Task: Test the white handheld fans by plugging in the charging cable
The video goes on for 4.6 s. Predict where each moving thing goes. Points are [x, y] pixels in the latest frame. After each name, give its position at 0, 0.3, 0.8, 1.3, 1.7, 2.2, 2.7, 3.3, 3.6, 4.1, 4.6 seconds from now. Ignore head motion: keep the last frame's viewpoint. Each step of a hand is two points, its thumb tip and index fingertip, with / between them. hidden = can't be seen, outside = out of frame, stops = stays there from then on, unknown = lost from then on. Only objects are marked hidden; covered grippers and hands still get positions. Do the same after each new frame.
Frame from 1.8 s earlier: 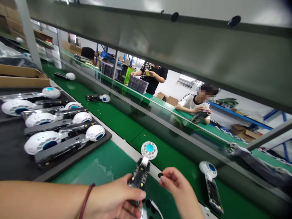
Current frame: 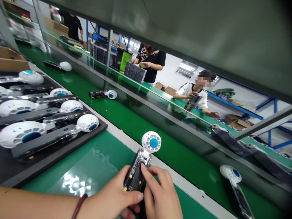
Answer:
white handheld fan: [142, 164] [145, 167] [140, 165] [136, 171] [141, 172] [140, 171] [144, 151] [150, 131] stops
white handheld fan: [103, 94] [103, 94] [103, 94] [103, 94] [103, 94] [103, 94] [103, 94] [103, 94] [134, 110] [145, 150] [129, 166]
white charging cable: hidden hidden [153, 193] [149, 179] [148, 183] [146, 182] [170, 177] [144, 172] [142, 174] [150, 178] [155, 178]
round black sticker: [142, 167] [144, 169] [142, 170] [140, 172] [139, 174] [137, 173] hidden hidden hidden hidden hidden
round black sticker: hidden hidden hidden hidden hidden hidden hidden hidden hidden [141, 175] [142, 169]
left hand: [145, 194]/[138, 174] [143, 181]/[146, 169] [140, 161]/[141, 163] [139, 163]/[140, 167] [141, 166]/[142, 171] [138, 161]/[139, 172] [141, 140]/[142, 150] [145, 122]/[144, 119] [136, 111]/[135, 110] [143, 147]/[141, 139] [136, 151]/[137, 157]
right hand: [149, 185]/[141, 167] [146, 187]/[158, 171] [158, 197]/[154, 193] [156, 188]/[150, 187] [153, 190]/[146, 189] [152, 191]/[146, 189] [164, 181]/[164, 174] [143, 176]/[138, 171] [142, 179]/[138, 175] [144, 179]/[141, 176] [147, 175]/[145, 174]

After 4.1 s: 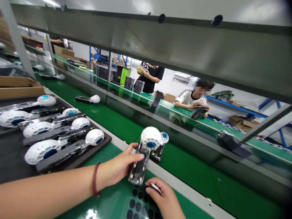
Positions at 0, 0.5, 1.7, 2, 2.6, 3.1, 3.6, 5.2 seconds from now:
white handheld fan: [143, 156] [134, 169] [137, 181] [138, 182] [138, 182] [138, 182] [137, 183] [144, 176]
white charging cable: [155, 187] [160, 186] [151, 199] [147, 201] [144, 203] [141, 207] outside hidden
round black sticker: [146, 184] [147, 178] [140, 193] [137, 194] [135, 197] [134, 196] [134, 195] [139, 190]
left hand: [145, 155]/[144, 148] [140, 160]/[141, 166] [138, 171]/[140, 181] [138, 172]/[140, 183] [138, 172]/[140, 183] [137, 172]/[138, 183] [136, 170]/[138, 182] [138, 173]/[143, 166]
right hand: [149, 188]/[147, 185] [152, 183]/[150, 182] [145, 197]/[141, 195] [145, 201]/[138, 201] [148, 206]/[136, 200] [150, 208]/[134, 198] [148, 212]/[132, 197] unknown

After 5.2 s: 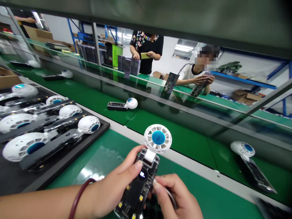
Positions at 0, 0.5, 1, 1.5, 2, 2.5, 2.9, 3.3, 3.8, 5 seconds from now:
white handheld fan: [144, 172] [146, 124] [169, 116] stops
white handheld fan: [123, 105] [123, 105] [123, 105] [139, 110] [140, 139] [148, 168] [146, 170] [146, 170] [145, 169] [142, 170]
white charging cable: hidden [171, 166] [147, 171] [146, 161] [162, 160] [159, 174] [155, 176] [153, 177] [154, 195] [157, 180]
round black sticker: hidden hidden hidden hidden [151, 160] [147, 171] [144, 173] [144, 174] [144, 171] [140, 170]
left hand: [140, 159]/[146, 150] [147, 122]/[146, 120] [155, 113]/[154, 110] [140, 112]/[139, 112] [149, 144]/[144, 138] [149, 186]/[141, 154] [151, 185]/[143, 155] [151, 183]/[144, 155] [149, 175]/[146, 156] [144, 166]/[147, 165]

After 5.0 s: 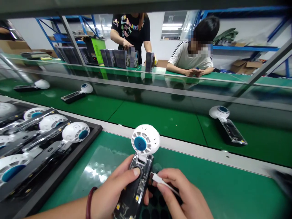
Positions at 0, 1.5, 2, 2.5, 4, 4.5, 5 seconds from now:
white handheld fan: [139, 173] [139, 187] [123, 178] hidden [175, 106] [198, 110] [198, 110]
white handheld fan: [78, 93] [78, 93] [78, 93] [78, 93] [78, 93] [125, 92] [159, 101]
white charging cable: [158, 179] [152, 193] [173, 194] [165, 177] hidden hidden hidden
round black sticker: [138, 172] [138, 187] [121, 168] hidden hidden hidden hidden
left hand: [141, 167]/[146, 164] [138, 161]/[152, 174] [122, 140]/[137, 167] [125, 141]/[147, 174] [158, 109]/[156, 107] [130, 95]/[128, 92] [147, 111]/[147, 117]
right hand: [162, 185]/[157, 181] [152, 190]/[151, 199] [161, 184]/[158, 174] [160, 173]/[151, 171] unknown

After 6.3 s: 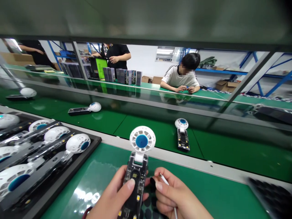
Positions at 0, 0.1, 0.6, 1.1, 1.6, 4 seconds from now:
white handheld fan: [136, 172] [134, 170] [134, 171] [145, 181] [145, 182] [139, 180]
white charging cable: [164, 179] [165, 179] [165, 180] [167, 191] [157, 196] hidden
round black sticker: [152, 181] [153, 181] [152, 179] [149, 187] [143, 192] [136, 188]
left hand: [135, 176]/[137, 168] [132, 173]/[136, 164] [130, 172]/[135, 164] [148, 211]/[138, 173] outside/[139, 174] [134, 175]/[141, 184]
right hand: [159, 182]/[159, 178] [158, 180]/[159, 177] [153, 178]/[154, 172] [156, 189]/[153, 190] [156, 196]/[146, 196] unknown

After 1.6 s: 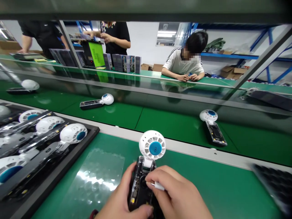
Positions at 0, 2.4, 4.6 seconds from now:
white handheld fan: [145, 172] [139, 170] [121, 100]
white handheld fan: [97, 102] [97, 102] [121, 155]
round black sticker: [144, 181] [136, 177] hidden
left hand: [143, 207]/[139, 163] [133, 165]/[141, 173] [132, 150]/[126, 150]

